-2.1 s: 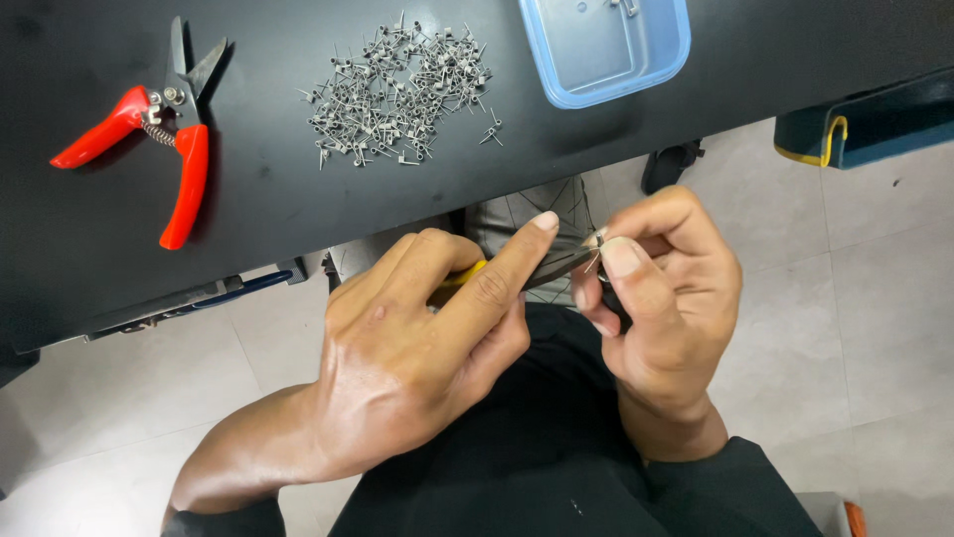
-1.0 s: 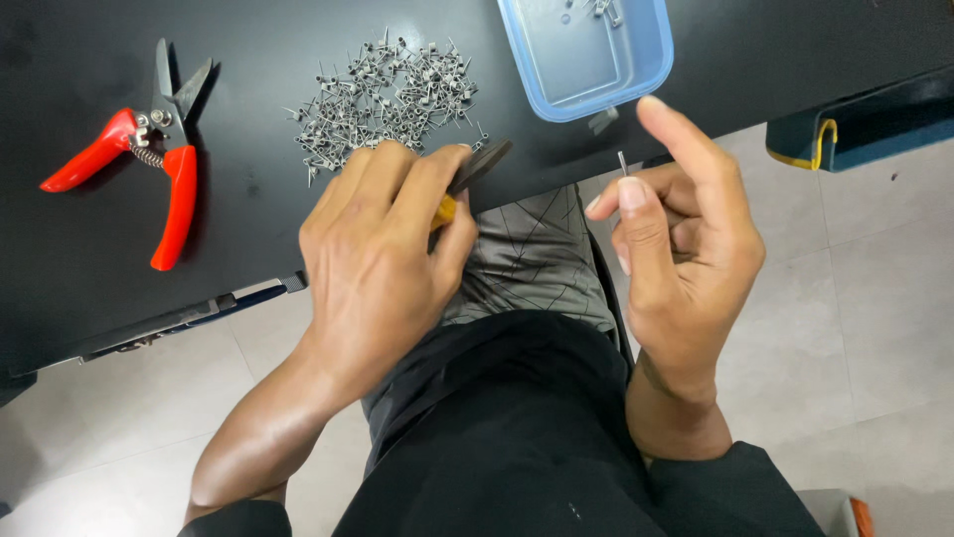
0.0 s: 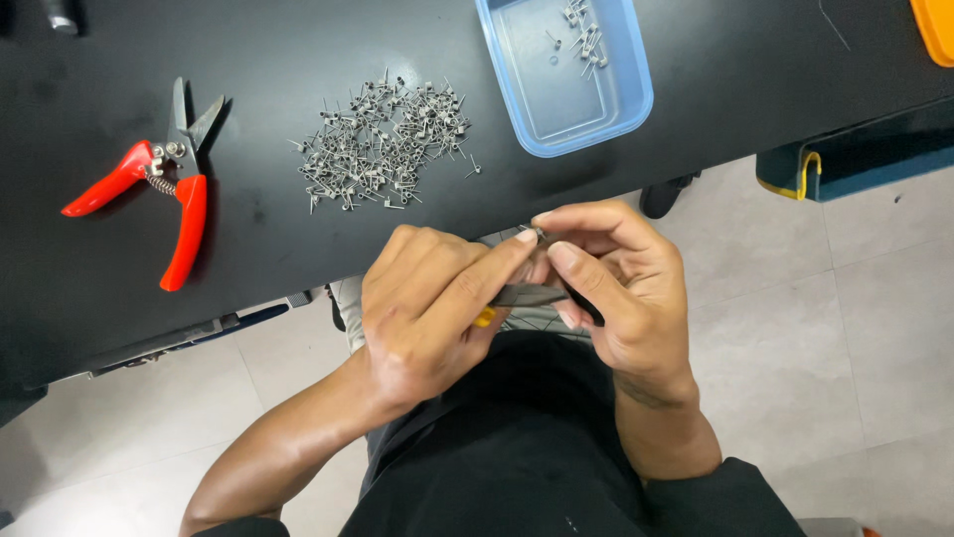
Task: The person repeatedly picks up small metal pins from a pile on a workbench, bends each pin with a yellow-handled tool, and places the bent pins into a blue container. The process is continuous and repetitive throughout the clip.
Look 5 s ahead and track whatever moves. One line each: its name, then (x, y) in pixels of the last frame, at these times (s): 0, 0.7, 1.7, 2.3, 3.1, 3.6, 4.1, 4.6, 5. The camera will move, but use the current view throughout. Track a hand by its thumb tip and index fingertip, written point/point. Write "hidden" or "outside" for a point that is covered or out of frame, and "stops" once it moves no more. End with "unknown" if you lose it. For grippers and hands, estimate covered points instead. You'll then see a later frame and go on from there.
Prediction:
yellow-handled pliers: (499, 303) (496, 289) (468, 312) (483, 317) (465, 311) (471, 203) (469, 260) (470, 281) (478, 300)
black-handled awl: (577, 292) (605, 290) (573, 306) (570, 323) (569, 279) (603, 211) (551, 281) (604, 281) (590, 298)
small coiled metal pin: (538, 234) (558, 244) (553, 253) (545, 280) (564, 281) hidden hidden hidden hidden
small coiled metal pin: (474, 167) (474, 167) (474, 167) (474, 167) (474, 167) (498, 187) (524, 210) (552, 234) (547, 246)
left hand: (490, 254)/(525, 240) (491, 286)/(514, 234) (464, 303)/(486, 256) (481, 304)/(504, 269) (457, 293)/(497, 268) (455, 196)/(474, 172) (487, 212)/(492, 215) (483, 274)/(497, 216) (478, 293)/(496, 239)
right hand: (554, 248)/(541, 223) (568, 252)/(576, 239) (581, 274)/(572, 260) (565, 280)/(560, 286) (581, 278)/(584, 284) (611, 212)/(612, 150) (538, 243)/(512, 202) (561, 239)/(554, 218) (554, 257)/(560, 240)

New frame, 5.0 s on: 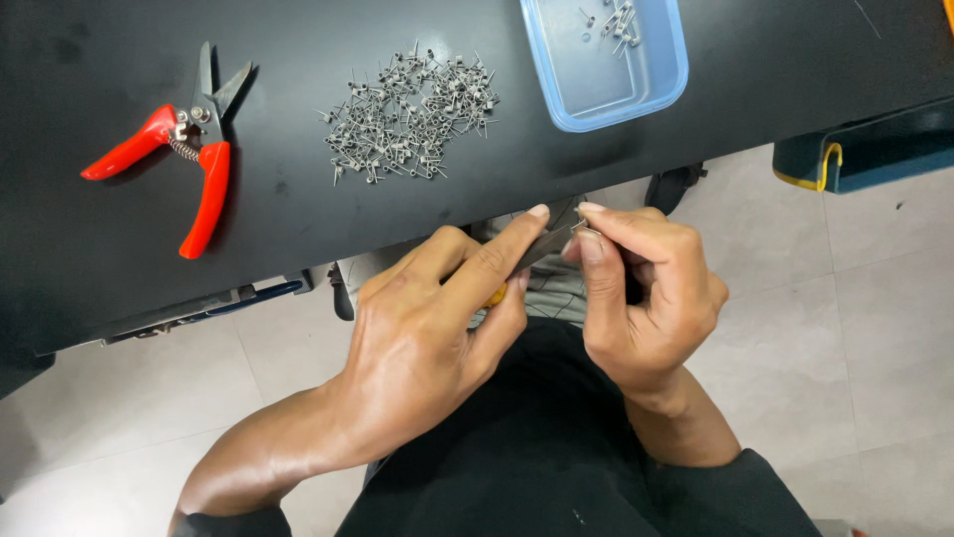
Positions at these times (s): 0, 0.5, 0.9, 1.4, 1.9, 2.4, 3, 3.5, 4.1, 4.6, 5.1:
yellow-handled pliers: (511, 274) (502, 299) (496, 293) (502, 285) (512, 317) (494, 290) (493, 299) (482, 295) (468, 318) (450, 309) (363, 220)
black-handled awl: (626, 274) (610, 302) (597, 290) (594, 297) (604, 311) (600, 306) (591, 271) (567, 263) (590, 305) (614, 285) (522, 213)
small coiled metal pin: (581, 224) (585, 261) (585, 240) (583, 251) (587, 273) (583, 264) (583, 276) (560, 267) (532, 271) (550, 249) hidden
left hand: (510, 268)/(534, 213) (505, 284)/(531, 240) (503, 288)/(523, 237) (512, 279)/(543, 235) (522, 307)/(547, 262) (493, 279)/(533, 244) (489, 281)/(530, 253) (472, 285)/(503, 242) (487, 330)/(522, 296) (473, 316)/(504, 283) (362, 233)/(371, 184)
right hand: (592, 233)/(597, 216) (606, 264)/(598, 263) (605, 261)/(592, 242) (605, 263)/(601, 260) (606, 276)/(607, 281) (602, 258)/(598, 269) (604, 271)/(609, 274) (578, 274)/(584, 269) (546, 282)/(544, 276) (568, 260)/(564, 252) (529, 222)/(504, 168)

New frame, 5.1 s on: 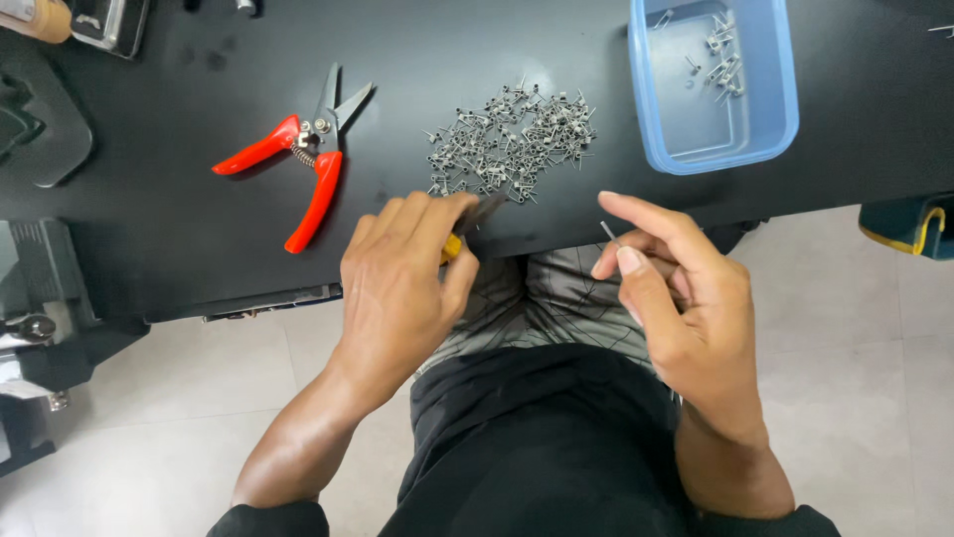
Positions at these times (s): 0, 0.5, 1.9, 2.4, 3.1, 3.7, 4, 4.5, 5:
yellow-handled pliers: (459, 236) (428, 252) (507, 343) (511, 328) (523, 325) (520, 325) (527, 331) (532, 332) (283, 194)
red-handled snips: (310, 145) (310, 145) (310, 145) (310, 145) (310, 145) (310, 145) (310, 145) (310, 145) (326, 174)
black-handled awl: (619, 246) (523, 270) (582, 294) (611, 323) (617, 341) (620, 291) (631, 303) (616, 311) (682, 310)
small coiled metal pin: hidden hidden (578, 293) (595, 276) (598, 293) (613, 293) (623, 309) (611, 315) (686, 261)
left hand: (456, 248)/(471, 204) (456, 241)/(450, 235) (520, 335)/(538, 286) (516, 321)/(536, 278) (529, 315)/(564, 280) (522, 312)/(557, 279) (519, 320)/(563, 288) (524, 318)/(568, 289) (341, 208)/(285, 158)
right hand: (626, 256)/(605, 202) (525, 271)/(502, 251) (594, 300)/(599, 290) (616, 298)/(605, 282) (616, 301)/(618, 301) (626, 293)/(640, 296) (642, 306)/(648, 310) (626, 318)/(638, 313) (704, 267)/(707, 277)

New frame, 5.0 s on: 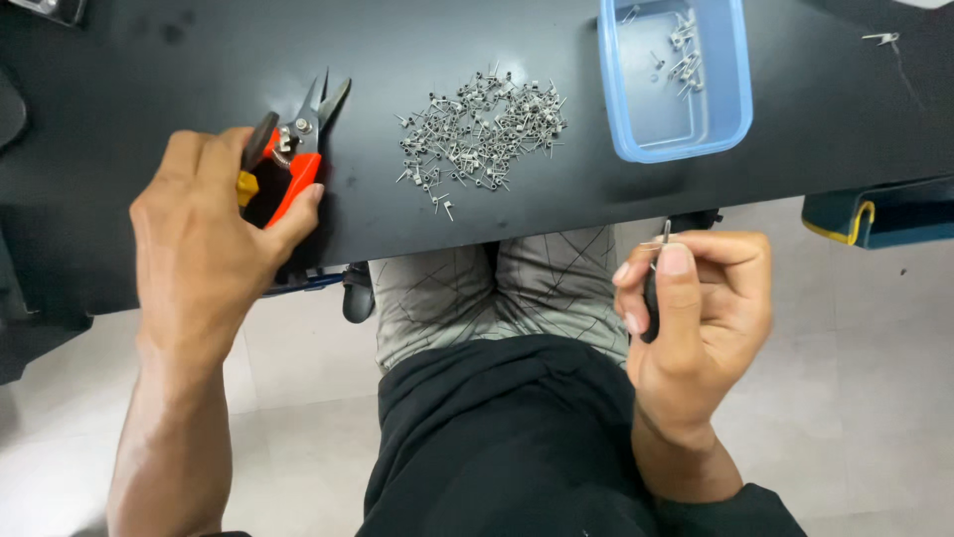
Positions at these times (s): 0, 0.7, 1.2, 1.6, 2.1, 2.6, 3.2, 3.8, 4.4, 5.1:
yellow-handled pliers: (247, 173) (520, 350) (568, 353) (567, 349) (321, 224) (280, 182) (394, 216) (388, 241) (404, 266) (443, 271)
red-handled snips: (294, 155) (557, 316) (613, 312) (608, 310) (318, 172) (259, 141) stops
black-handled awl: (653, 291) (641, 294) (667, 289) (661, 288) (679, 269) (632, 271) (507, 244) (503, 269) (503, 276) (566, 301)
small coiled metal pin: (657, 243) (671, 251) (695, 252) (686, 262) hidden hidden hidden hidden hidden hidden
small coiled metal pin: hidden hidden hidden hidden hidden hidden hidden hidden (469, 252) (494, 290)
left hand: (310, 190)/(250, 135) (573, 367)/(569, 276) (636, 359)/(612, 271) (629, 357)/(603, 277) (323, 201)/(324, 179) (296, 177)/(265, 166) (429, 193)/(423, 191) (399, 220)/(397, 216) (453, 258)/(454, 251) (488, 274)/(479, 292)
right hand: (674, 249)/(676, 259) (686, 248)/(674, 270) (701, 266)/(686, 275) (703, 262)/(692, 286) (696, 217)/(712, 172) (630, 227)/(624, 190) (502, 242)/(480, 214) (488, 242)/(463, 224) (502, 282)/(485, 247) (518, 301)/(513, 284)

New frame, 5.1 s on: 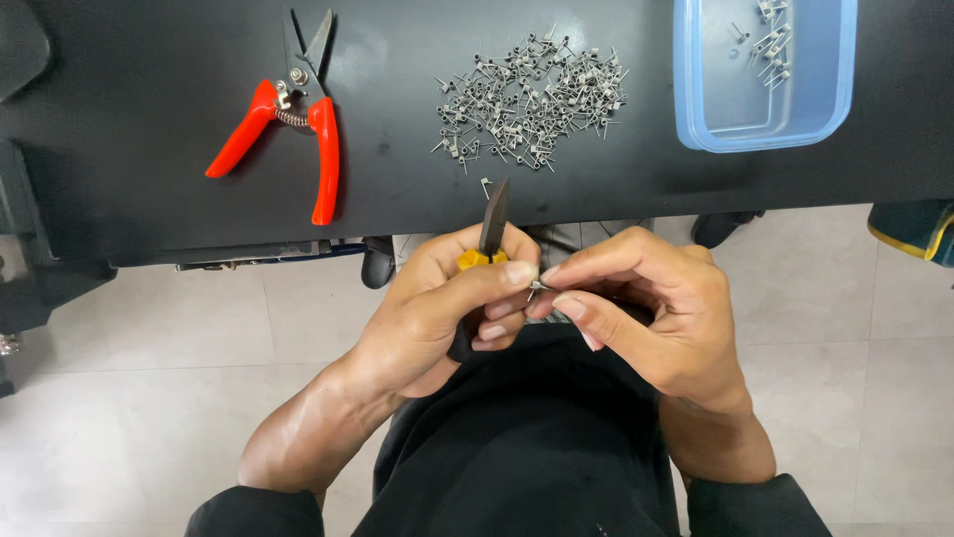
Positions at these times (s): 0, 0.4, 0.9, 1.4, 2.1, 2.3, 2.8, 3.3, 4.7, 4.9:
yellow-handled pliers: (481, 261) (510, 267) (546, 292) (533, 313) (548, 295) (553, 299) (566, 297) (556, 299) (546, 296) (486, 241)
black-handled awl: (614, 304) (674, 272) (679, 293) (638, 307) (640, 292) (648, 292) (660, 298) (669, 320) (642, 279) (706, 217)
small coiled metal pin: (535, 286) (621, 226) (624, 245) (626, 272) (629, 265) (637, 265) (652, 270) (651, 276) (635, 278) (700, 208)
left hand: (531, 269)/(518, 287) (533, 272)/(546, 226) (550, 287)/(575, 232) (547, 313)/(580, 263) (548, 291)/(587, 253) (555, 292)/(596, 254) (565, 298)/(612, 258) (535, 291)/(607, 257) (529, 280)/(590, 252) (494, 229)/(510, 177)
right hand: (560, 300)/(555, 280) (630, 225)/(630, 217) (640, 250)/(640, 238) (645, 277)/(643, 271) (656, 275)/(652, 265) (659, 274)/(658, 263) (674, 279)/(677, 272) (674, 278)/(667, 282) (651, 276)/(657, 281) (724, 211)/(715, 223)

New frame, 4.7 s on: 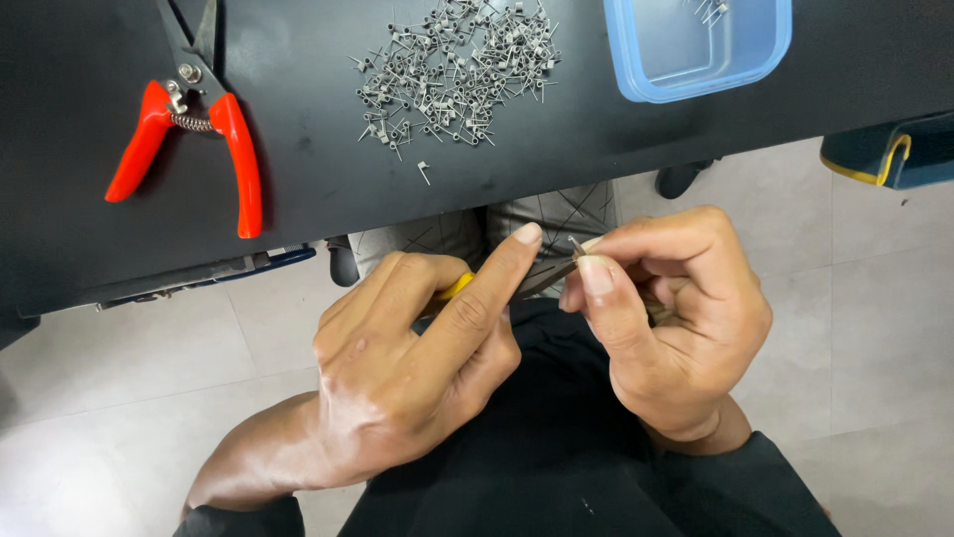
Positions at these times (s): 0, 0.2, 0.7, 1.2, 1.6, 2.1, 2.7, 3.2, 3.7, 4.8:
yellow-handled pliers: (486, 289) (416, 237) (401, 196) (411, 266) (456, 271) (459, 312) (456, 307) (480, 290) (475, 304) (345, 190)
black-handled awl: (584, 257) (645, 179) (516, 219) (531, 261) (592, 260) (595, 284) (576, 296) (582, 278) (611, 296) (675, 198)
small coiled metal pin: (423, 170) (432, 181) (454, 211) (479, 244) (525, 217) (540, 241) (541, 246) (566, 245) (583, 263) (677, 105)
small coiled metal pin: (577, 257) (637, 170) hidden hidden hidden hidden hidden hidden hidden hidden
left hand: (468, 272)/(523, 236) (424, 221)/(429, 162) (417, 186)/(412, 172) (471, 257)/(457, 241) (466, 264)/(483, 204) (478, 301)/(492, 242) (479, 290)/(486, 239) (483, 278)/(520, 237) (471, 281)/(518, 255) (345, 189)/(352, 144)
right hand: (592, 253)/(601, 255) (661, 171)/(656, 183) (515, 210)/(491, 175) (503, 258)/(492, 217) (538, 216)/(541, 204) (557, 253)/(576, 234) (571, 250)/(565, 243) (597, 256)/(592, 243) (604, 245)/(588, 263) (686, 155)/(699, 95)

